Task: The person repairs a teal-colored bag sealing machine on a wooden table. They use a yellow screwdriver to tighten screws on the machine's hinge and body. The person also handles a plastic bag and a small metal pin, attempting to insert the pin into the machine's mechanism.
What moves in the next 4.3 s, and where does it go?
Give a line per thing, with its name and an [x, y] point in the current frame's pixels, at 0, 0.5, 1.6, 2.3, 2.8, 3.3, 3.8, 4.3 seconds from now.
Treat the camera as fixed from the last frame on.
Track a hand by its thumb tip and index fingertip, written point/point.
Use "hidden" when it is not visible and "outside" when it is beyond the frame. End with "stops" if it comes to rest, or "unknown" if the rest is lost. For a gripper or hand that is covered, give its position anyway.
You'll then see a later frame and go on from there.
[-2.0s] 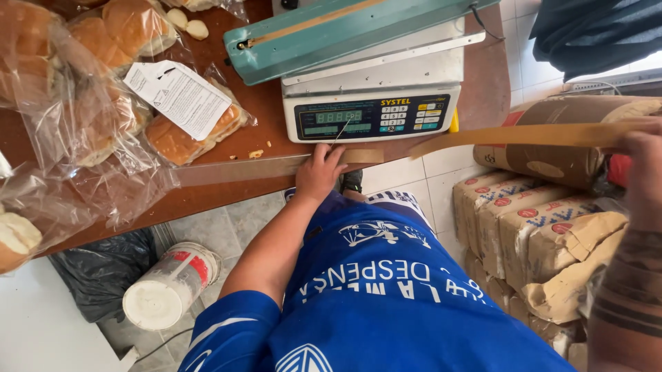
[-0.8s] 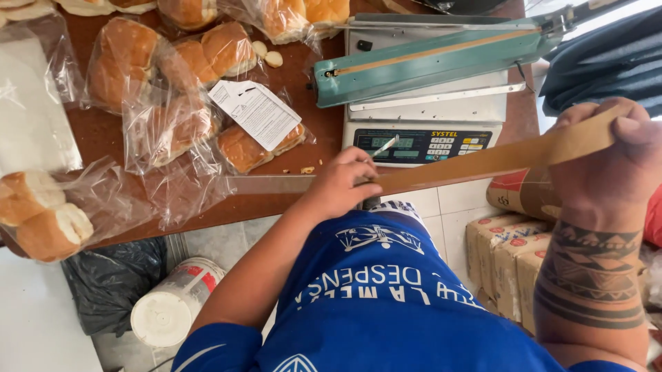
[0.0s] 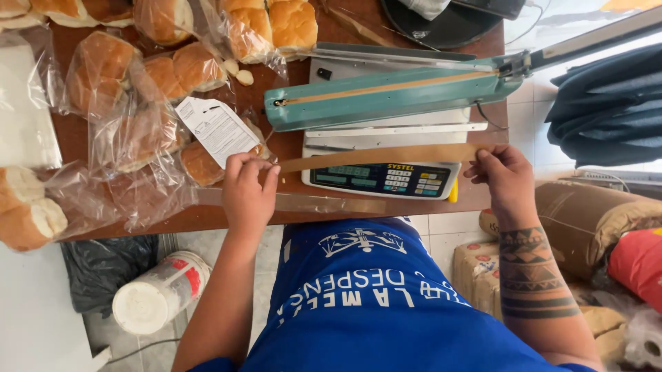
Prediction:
brown Teflon tape strip: [381, 155] [387, 129] stops
thin metal heating wire: [266, 145] [285, 129] [407, 157] [420, 170] [403, 171] [376, 167] [328, 156] [337, 143]
left hand: [275, 168]/[267, 167] [295, 151]/[291, 145] [375, 160]/[386, 159] [375, 192]/[375, 176] [313, 205]/[307, 208] [255, 189]/[259, 188] [210, 166]/[218, 162] [201, 143]/[201, 139]
right hand: [481, 153]/[482, 157] [483, 121]/[487, 121] [432, 161]/[422, 152] [473, 156]/[468, 160] [498, 145]/[492, 151] [493, 148]/[490, 157] [450, 152]/[450, 159] [471, 154]/[471, 162]

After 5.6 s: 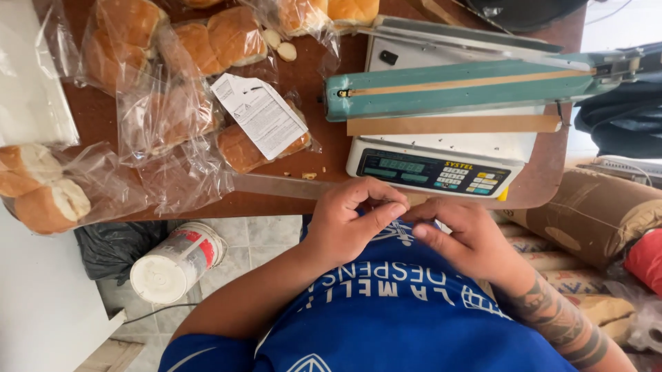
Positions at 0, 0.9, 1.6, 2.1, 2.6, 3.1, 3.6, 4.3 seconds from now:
thin metal heating wire: [408, 210] [474, 203] [497, 197] [502, 195] [505, 194] [462, 179] [451, 179] [457, 186]
left hand: [404, 207]/[403, 197] [398, 149]/[400, 151] [420, 142]/[416, 145] [415, 138]/[414, 142] [442, 148]/[437, 144] [434, 167]/[436, 163] stops
right hand: [414, 236]/[406, 222] [492, 226]/[482, 231] [515, 216]/[507, 223] [520, 214]/[511, 223] [519, 210]/[509, 213] [482, 199]/[479, 190] [476, 199]/[474, 192] [479, 199]/[479, 194]

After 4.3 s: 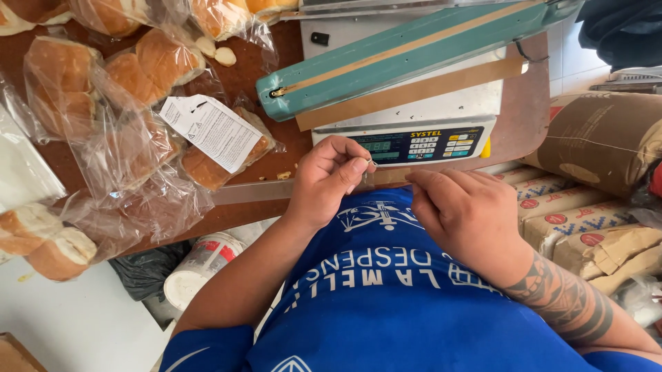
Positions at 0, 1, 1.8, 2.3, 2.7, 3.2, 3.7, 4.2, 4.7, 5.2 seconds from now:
thin metal heating wire: [391, 174] [390, 172] [375, 169] [361, 167] [356, 144] [374, 124] [397, 68] [400, 49] [276, 89] [269, 96]
left hand: [364, 161]/[364, 155] [360, 156]/[367, 149] [348, 152]/[352, 148] [331, 152]/[331, 145] [249, 132]/[246, 125] [231, 143]/[232, 142] [248, 113]/[249, 110] [262, 96]/[265, 93] [269, 100]/[271, 98] [265, 103]/[266, 99]
right hand: [413, 185]/[414, 178] [410, 183]/[415, 182] [393, 181]/[394, 179] [390, 180]/[389, 174] [460, 154]/[456, 151] [522, 110]/[513, 103] [550, 22]/[552, 20] outside [289, 94]/[283, 84] [277, 97]/[279, 97]

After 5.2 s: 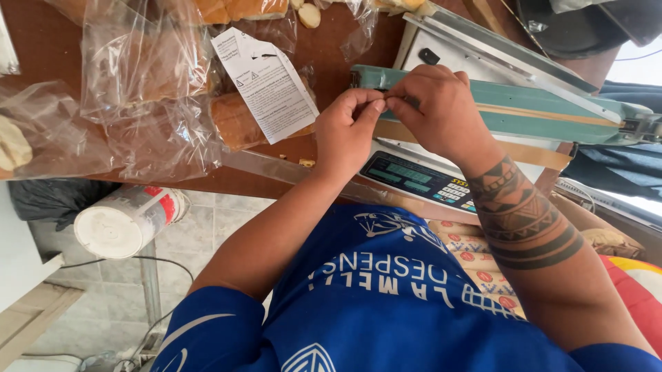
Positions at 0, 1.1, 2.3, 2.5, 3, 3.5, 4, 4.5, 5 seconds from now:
left hand: [379, 103]/[381, 99] [353, 97]/[354, 87] [359, 96]/[363, 87] [364, 102]/[364, 91] stops
right hand: [393, 102]/[393, 102] [390, 91]/[394, 95] [379, 91]/[394, 102] stops

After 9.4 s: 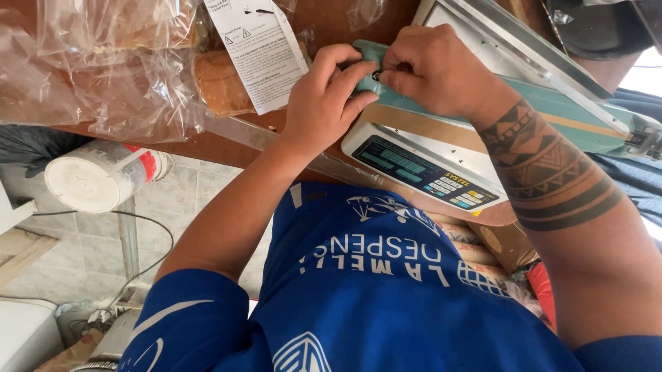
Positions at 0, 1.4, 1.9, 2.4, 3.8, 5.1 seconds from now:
thin metal heating wire: [379, 76] hidden hidden hidden [541, 101] [541, 101]
yellow-handled screwdriver: [476, 214] [476, 214] [476, 214] [476, 214] [490, 209] [462, 102]
left hand: [375, 91]/[370, 65] [375, 98]/[364, 61] [359, 109]/[352, 77] [332, 150]/[330, 129] [360, 189]/[357, 180] [364, 82]/[371, 28]
right hand: [383, 77]/[392, 74] outside/[546, 28] unknown

